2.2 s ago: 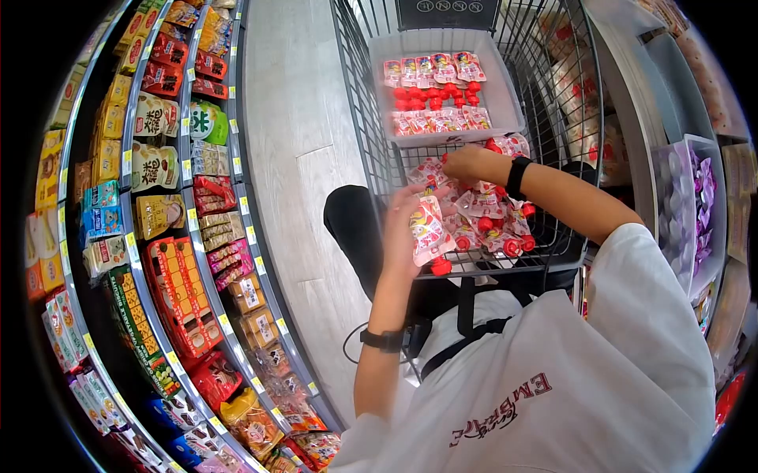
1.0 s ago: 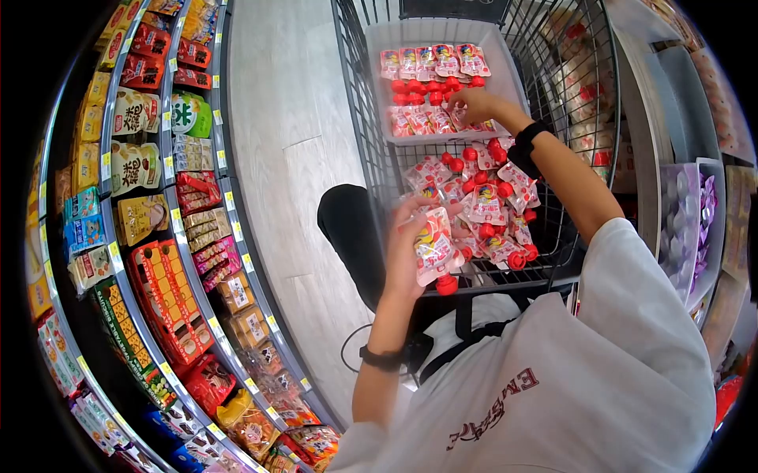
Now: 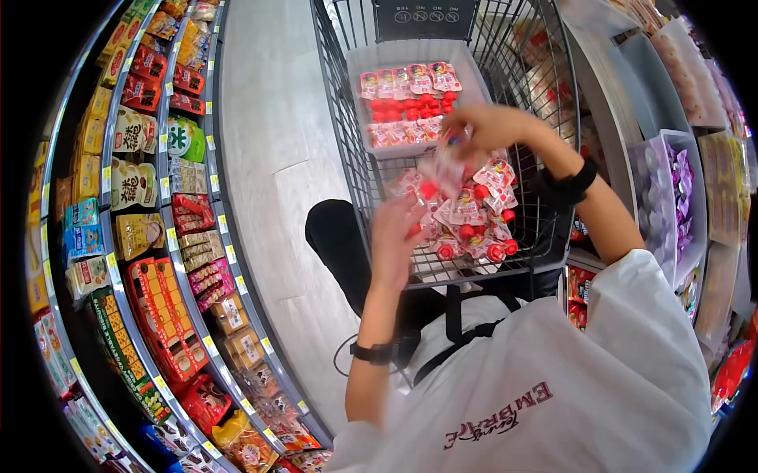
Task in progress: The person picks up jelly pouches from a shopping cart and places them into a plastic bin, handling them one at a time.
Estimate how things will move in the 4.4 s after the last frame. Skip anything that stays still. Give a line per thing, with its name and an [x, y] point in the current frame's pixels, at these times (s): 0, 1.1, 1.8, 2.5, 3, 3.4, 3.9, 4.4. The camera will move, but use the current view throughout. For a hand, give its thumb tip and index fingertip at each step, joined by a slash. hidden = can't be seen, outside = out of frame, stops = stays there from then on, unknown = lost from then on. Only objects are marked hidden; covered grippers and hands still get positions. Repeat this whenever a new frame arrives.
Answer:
pink jelly pouch with red cap: hidden hidden [486, 245] [489, 229] [471, 225] [445, 222] [440, 217] [432, 216]
pink jelly pouch with red cap: hidden hidden [450, 224] [439, 232] [421, 217] [398, 198] [390, 199] [384, 202]
left hand: [394, 204]/[406, 197] [441, 245]/[446, 232] [428, 200]/[428, 191] [432, 207]/[443, 194] [429, 193]/[453, 185] [410, 206]/[420, 183] [394, 199]/[424, 180] [382, 191]/[406, 174]
right hand: [462, 151]/[446, 133] [512, 244]/[488, 212] [508, 260]/[475, 249] [495, 230]/[486, 222] [492, 211]/[478, 195] [432, 154]/[433, 146] [489, 237]/[459, 209] [477, 214]/[454, 198]

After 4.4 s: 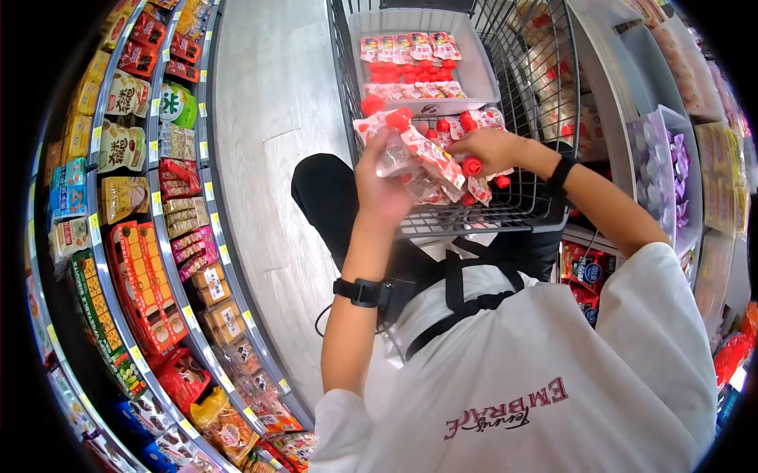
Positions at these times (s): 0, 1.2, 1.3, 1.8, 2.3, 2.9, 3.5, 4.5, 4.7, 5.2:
pink jelly pouch with red cap: hidden [450, 70] [439, 61] [395, 38] [369, 45] stops
pink jelly pouch with red cap: [477, 184] [433, 127] [437, 126] [433, 130] [435, 140] [420, 111] [419, 39] [389, 48] [389, 48] [384, 41]
pink jelly pouch with red cap: [431, 156] [437, 159] [438, 157] [418, 148] [415, 156] [415, 113] [415, 100] [398, 86] stops
pink jelly pouch with red cap: [381, 140] [375, 133] [376, 135] [376, 142] [378, 152] [367, 128] [383, 126] [374, 122] stops
left hand: [381, 126]/[406, 114] [362, 139]/[401, 113] [364, 141]/[403, 115] [359, 154]/[389, 129] [358, 166]/[395, 144] [357, 128]/[389, 106] [372, 124]/[412, 113] [365, 119]/[405, 107] stops
right hand: [475, 170]/[452, 153] [440, 40]/[445, 51] [441, 38]/[445, 46] [393, 32]/[391, 23] [372, 50]/[369, 35] [422, 82]/[406, 86] [430, 31]/[429, 33] [393, 56]/[383, 42] [407, 65]/[397, 40] [397, 58]/[384, 42]

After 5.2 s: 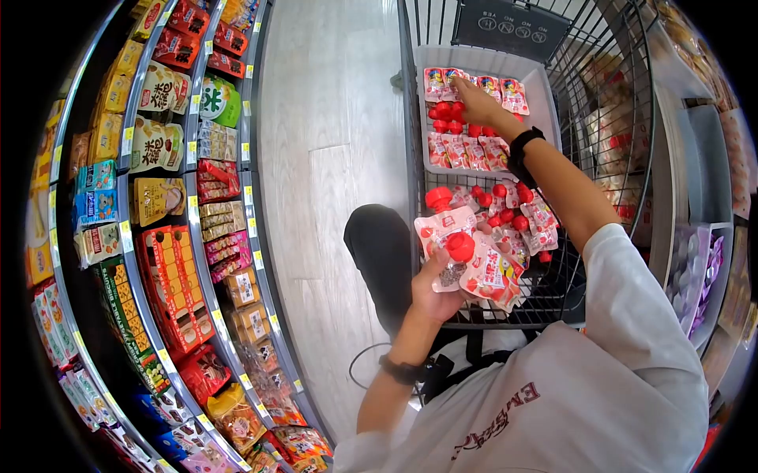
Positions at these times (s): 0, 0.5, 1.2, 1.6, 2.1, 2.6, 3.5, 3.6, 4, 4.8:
pink jelly pouch with red cap: [488, 271] [488, 273] [505, 273] [518, 99] [481, 86] [474, 93] stops
pink jelly pouch with red cap: [444, 236] [441, 237] [461, 237] [461, 234] [462, 238] [466, 240] [477, 248] [480, 253] [517, 98] [490, 90]
pink jelly pouch with red cap: hidden hidden [479, 296] [479, 281] [479, 279] [480, 279] [490, 296] [492, 302] [478, 267] [473, 254]
left hand: [440, 245]/[472, 214] [438, 244]/[469, 215] [464, 237]/[477, 223] [467, 235]/[480, 221] [466, 236]/[478, 224] [469, 235]/[481, 220] [484, 245]/[495, 235] [483, 238]/[499, 238] [469, 246]/[487, 227] [461, 239]/[470, 219]
right hand: [464, 107]/[453, 87] [462, 110]/[445, 77] [507, 252]/[492, 234] [525, 90]/[525, 92] [475, 101]/[484, 104] [484, 105]/[486, 101] [497, 237]/[478, 215] [500, 238]/[491, 216] [517, 89]/[518, 77] [495, 109]/[495, 103]

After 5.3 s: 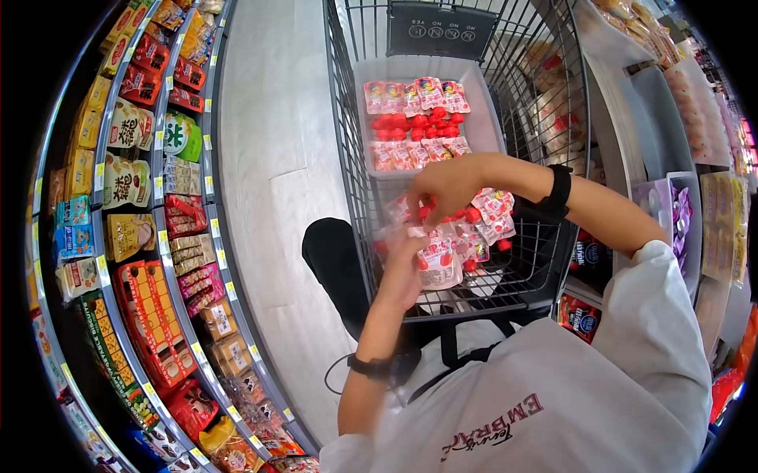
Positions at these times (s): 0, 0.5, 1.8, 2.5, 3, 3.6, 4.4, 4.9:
pink jelly pouch with red cap: [437, 255] [450, 81] [449, 93] [449, 93] [454, 98] stops
left hand: [423, 232]/[424, 219] [442, 239]/[441, 227] [434, 234]/[434, 224] [437, 234]/[437, 222] [426, 234]/[430, 219] [425, 232]/[429, 220] [422, 231]/[423, 216] [424, 233]/[427, 221]
right hand: [433, 228]/[425, 216] [457, 96]/[452, 84] [446, 100]/[452, 74] [452, 112]/[448, 88] [491, 249]/[470, 201] [475, 227]/[461, 182] [483, 215]/[472, 199] [469, 190]/[470, 184]

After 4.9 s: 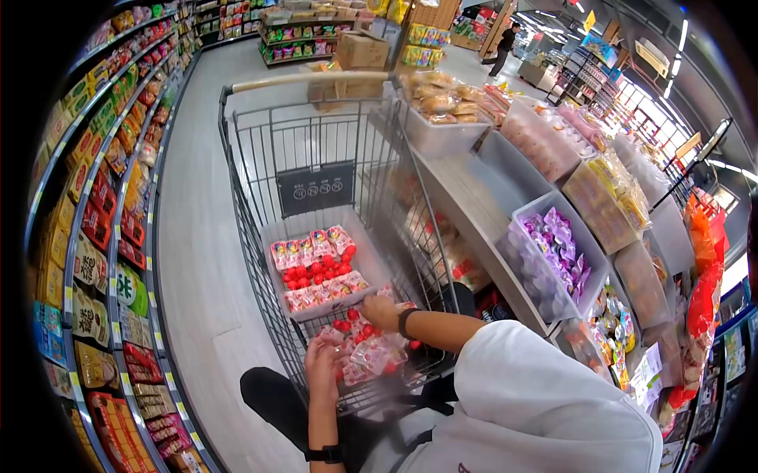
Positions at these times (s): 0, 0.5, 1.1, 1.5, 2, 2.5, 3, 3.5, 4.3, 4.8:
pink jelly pouch with red cap: hidden hidden hidden hidden hidden [403, 338] [374, 305] [359, 324] [297, 291] [298, 299]
pink jelly pouch with red cap: hidden hidden hidden hidden hidden hidden [363, 322] [375, 338] [346, 314] [342, 312]
pink jelly pouch with red cap: hidden hidden hidden hidden [328, 344] [328, 341] [339, 349] [355, 363] [348, 360] [346, 356]
pink jelly pouch with red cap: hidden hidden hidden hidden [319, 362] [322, 358] [332, 361] [339, 366] [332, 364] [329, 362]
pink jelly pouch with red cap: hidden hidden hidden hidden [301, 359] [306, 356] [312, 356] [323, 357] [308, 354] [307, 353]
left hand: [331, 344]/[331, 336] [350, 340]/[333, 322] [315, 347]/[333, 330] [293, 353]/[319, 328] [291, 353]/[316, 325] [292, 349]/[314, 326] [309, 354]/[324, 327] [326, 364]/[338, 334] [318, 364]/[335, 334] [318, 362]/[335, 333]
right hand: [370, 309]/[370, 304] [382, 347]/[373, 336] [334, 340]/[320, 318] [316, 341]/[309, 318] [394, 349]/[377, 318] [401, 347]/[383, 321] [352, 289]/[363, 285] [359, 321]/[344, 302] [310, 287]/[298, 284] [313, 302]/[305, 297]

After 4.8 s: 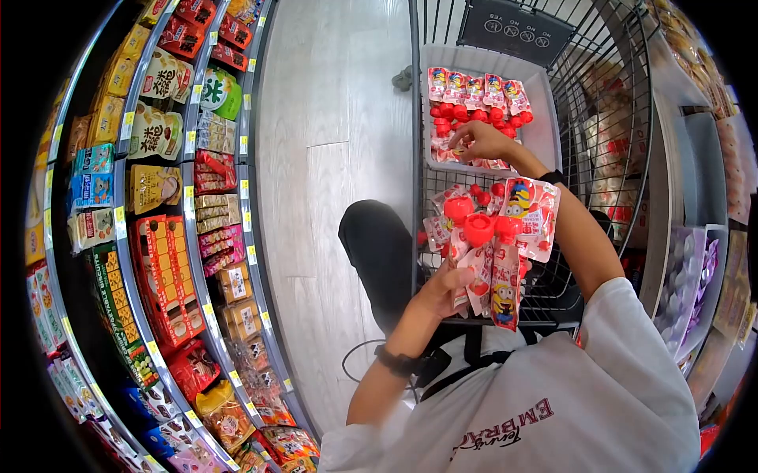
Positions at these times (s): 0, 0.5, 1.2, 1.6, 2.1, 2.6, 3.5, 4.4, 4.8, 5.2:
pink jelly pouch with red cap: [531, 219] [517, 204] [533, 148] [478, 146] [475, 154] [475, 154] [475, 154] [475, 154] [475, 154] hidden
pink jelly pouch with red cap: [506, 280] [498, 265] [509, 265] [506, 254] [499, 237] [510, 147] [493, 156] [493, 156] hidden hidden
pink jelly pouch with red cap: [477, 272] [470, 263] [476, 263] [473, 256] [469, 246] [474, 248] [479, 242] [500, 148] [509, 159] hidden
pink jelly pouch with red cap: [454, 245] [449, 244] [450, 245] [448, 241] [449, 239] [452, 239] [459, 238] [456, 238] [461, 238] [497, 191]
left hand: [469, 272]/[498, 231] [453, 259]/[482, 222] [459, 254]/[486, 227] [456, 246]/[476, 222] [458, 222]/[466, 207] [465, 223]/[472, 212] [470, 220]/[477, 209] [465, 230]/[474, 207] [461, 231]/[479, 212] [475, 225]/[476, 211]
right hand: [464, 158]/[455, 147] [459, 151]/[452, 135] [540, 139]/[526, 128] [469, 150]/[473, 139] [488, 178]/[484, 181] [515, 146]/[521, 128] [489, 239]/[475, 210] [491, 148]/[498, 135] [488, 144]/[491, 139] [502, 192]/[499, 171]

